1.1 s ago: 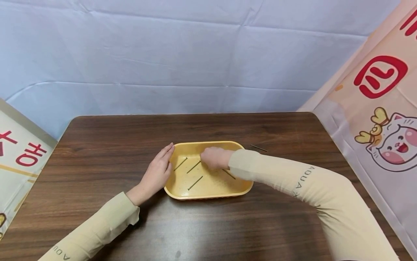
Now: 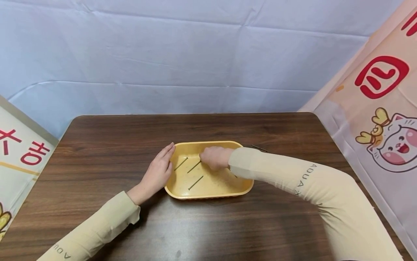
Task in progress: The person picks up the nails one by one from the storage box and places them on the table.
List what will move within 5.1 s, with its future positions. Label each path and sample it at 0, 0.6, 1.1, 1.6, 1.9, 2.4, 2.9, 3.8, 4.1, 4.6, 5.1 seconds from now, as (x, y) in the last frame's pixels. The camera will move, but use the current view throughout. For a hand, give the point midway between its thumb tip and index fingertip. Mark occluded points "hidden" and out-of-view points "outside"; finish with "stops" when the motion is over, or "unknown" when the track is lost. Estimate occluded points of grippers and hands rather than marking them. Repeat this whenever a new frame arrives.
dark metal nail: hidden hidden (209, 155) (212, 151) (212, 151) (214, 150) (222, 150) (237, 146) (241, 145) (249, 144) (254, 146)
right hand: (215, 163) (212, 157) (216, 156) (217, 153) (216, 153) (220, 151) (227, 149) (242, 145) (247, 145) (255, 145) (261, 147)

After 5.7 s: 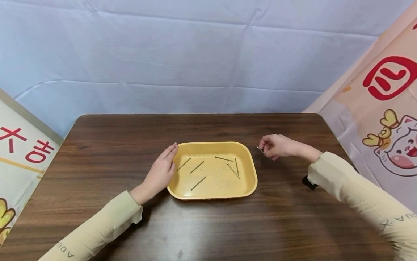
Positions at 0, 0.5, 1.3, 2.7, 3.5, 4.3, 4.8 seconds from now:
dark metal nail: (262, 152) (264, 155) (267, 160) (269, 163) stops
right hand: (269, 152) (270, 155) (271, 158) (262, 151) (254, 149) (248, 152) (243, 154)

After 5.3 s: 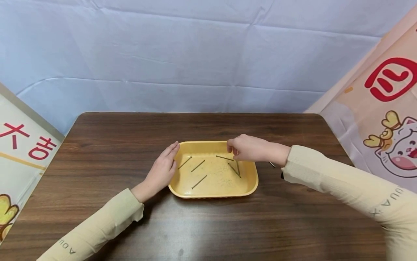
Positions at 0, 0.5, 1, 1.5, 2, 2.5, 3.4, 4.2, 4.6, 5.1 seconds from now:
right hand: (237, 155) (232, 156) (232, 157) (235, 161) (236, 164) (236, 165) (234, 166) (234, 164) (233, 163) (232, 159)

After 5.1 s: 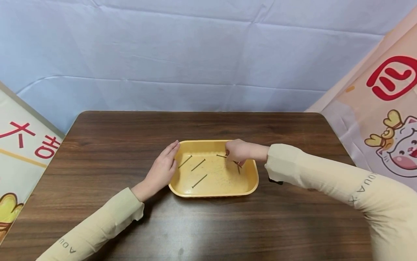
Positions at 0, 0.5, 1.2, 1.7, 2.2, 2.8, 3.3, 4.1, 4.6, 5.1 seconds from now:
dark metal nail: (237, 163) (237, 161) (243, 157) (247, 155) (254, 155) hidden hidden hidden hidden hidden
right hand: (232, 158) (233, 156) (240, 153) (246, 152) (253, 152) (262, 151) (267, 150) (274, 156) (275, 161) (275, 166)

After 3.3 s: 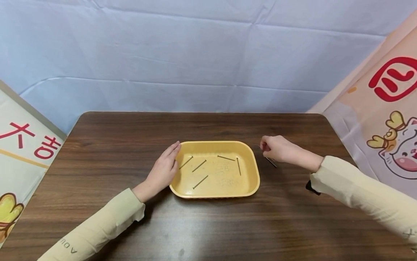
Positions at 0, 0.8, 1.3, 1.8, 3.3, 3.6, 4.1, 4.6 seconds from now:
right hand: (268, 151) (275, 157) (277, 162) (276, 167) (273, 165) (272, 163) (270, 159) (268, 157)

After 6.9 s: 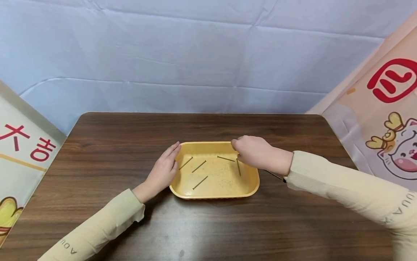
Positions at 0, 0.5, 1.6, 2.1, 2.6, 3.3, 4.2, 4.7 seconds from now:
right hand: (244, 153) (237, 152) (230, 156) (231, 157) (235, 156) (232, 158) (229, 162) (228, 164)

